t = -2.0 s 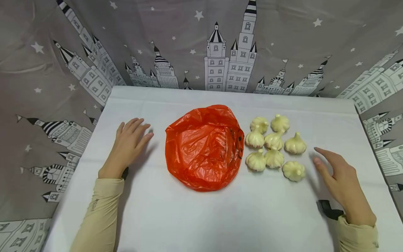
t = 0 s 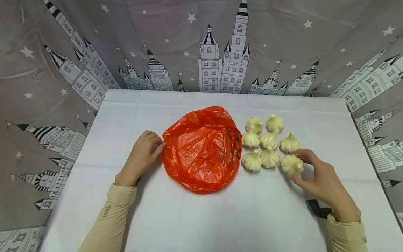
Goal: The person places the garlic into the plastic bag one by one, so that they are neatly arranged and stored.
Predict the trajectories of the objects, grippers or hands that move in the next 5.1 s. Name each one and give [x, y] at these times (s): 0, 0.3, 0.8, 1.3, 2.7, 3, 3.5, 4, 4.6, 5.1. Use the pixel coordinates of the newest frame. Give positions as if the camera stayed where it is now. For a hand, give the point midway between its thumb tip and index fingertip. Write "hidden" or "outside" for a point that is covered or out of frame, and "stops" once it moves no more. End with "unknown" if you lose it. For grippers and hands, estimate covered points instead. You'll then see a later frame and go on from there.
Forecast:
white garlic bulb: [292, 165] [293, 163] [293, 155] [278, 144] [204, 127] [189, 133] [186, 138] [187, 142] stops
right hand: [282, 164] [283, 164] [284, 157] [270, 145] [195, 128] [180, 133] [177, 138] [178, 141] [179, 140] [182, 142]

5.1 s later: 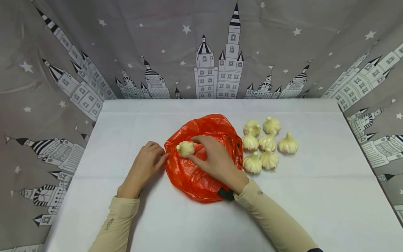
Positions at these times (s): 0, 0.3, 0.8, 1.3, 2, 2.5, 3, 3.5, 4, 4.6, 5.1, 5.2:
white garlic bulb: [269, 160] [269, 160] [269, 160] [269, 160] [269, 160] [268, 160] [269, 160] [273, 158] [276, 154] [276, 148] [270, 144] [266, 143]
right hand: [182, 148] [192, 149] [216, 150] [255, 150] [267, 150] [262, 154] [263, 153] [269, 151] [272, 148] [273, 140] [265, 136] [261, 135]

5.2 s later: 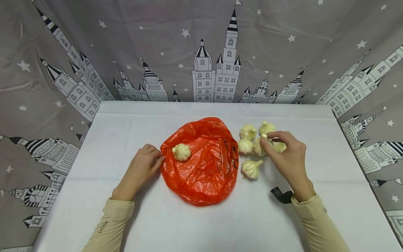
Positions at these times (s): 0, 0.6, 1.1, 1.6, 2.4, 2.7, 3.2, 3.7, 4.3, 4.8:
white garlic bulb: [261, 146] [241, 141] [222, 138] [205, 136] [194, 135] [193, 138] stops
right hand: [257, 138] [234, 134] [214, 131] [196, 128] [185, 127] [183, 131] [182, 132] [186, 128] [198, 132] [215, 136]

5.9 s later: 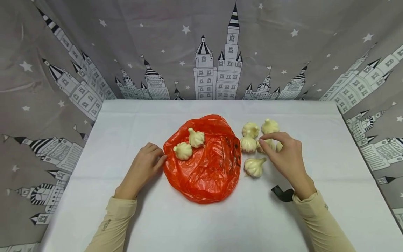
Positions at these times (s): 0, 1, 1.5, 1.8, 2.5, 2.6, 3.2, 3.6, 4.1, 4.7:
white garlic bulb: [254, 167] [254, 167] [253, 166] [254, 165] [247, 157] [244, 157] [228, 156] [211, 158] [200, 159] [189, 168]
right hand: [253, 140] [251, 155] [251, 159] [252, 158] [247, 152] [245, 151] [225, 150] [207, 151] [196, 153] [184, 162]

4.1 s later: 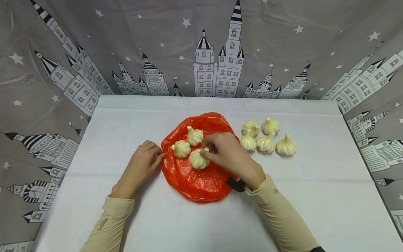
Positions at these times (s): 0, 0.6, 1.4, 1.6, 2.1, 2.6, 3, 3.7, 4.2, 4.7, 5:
white garlic bulb: [199, 159] [188, 167] [184, 167] stops
right hand: [195, 152] [182, 161] [173, 164] [174, 165] [176, 161] [189, 155] [210, 148] [245, 142] [275, 140] [284, 136] [281, 134]

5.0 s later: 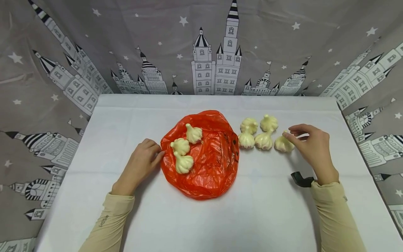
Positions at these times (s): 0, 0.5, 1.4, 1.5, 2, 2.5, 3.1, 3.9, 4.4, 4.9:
white garlic bulb: [284, 143] [284, 142] [292, 131] [291, 131] [277, 130] [252, 124] [222, 121] [212, 132] stops
right hand: [279, 132] [278, 133] [290, 121] [288, 121] [274, 120] [249, 114] [217, 111] [202, 125] [202, 123] [210, 121]

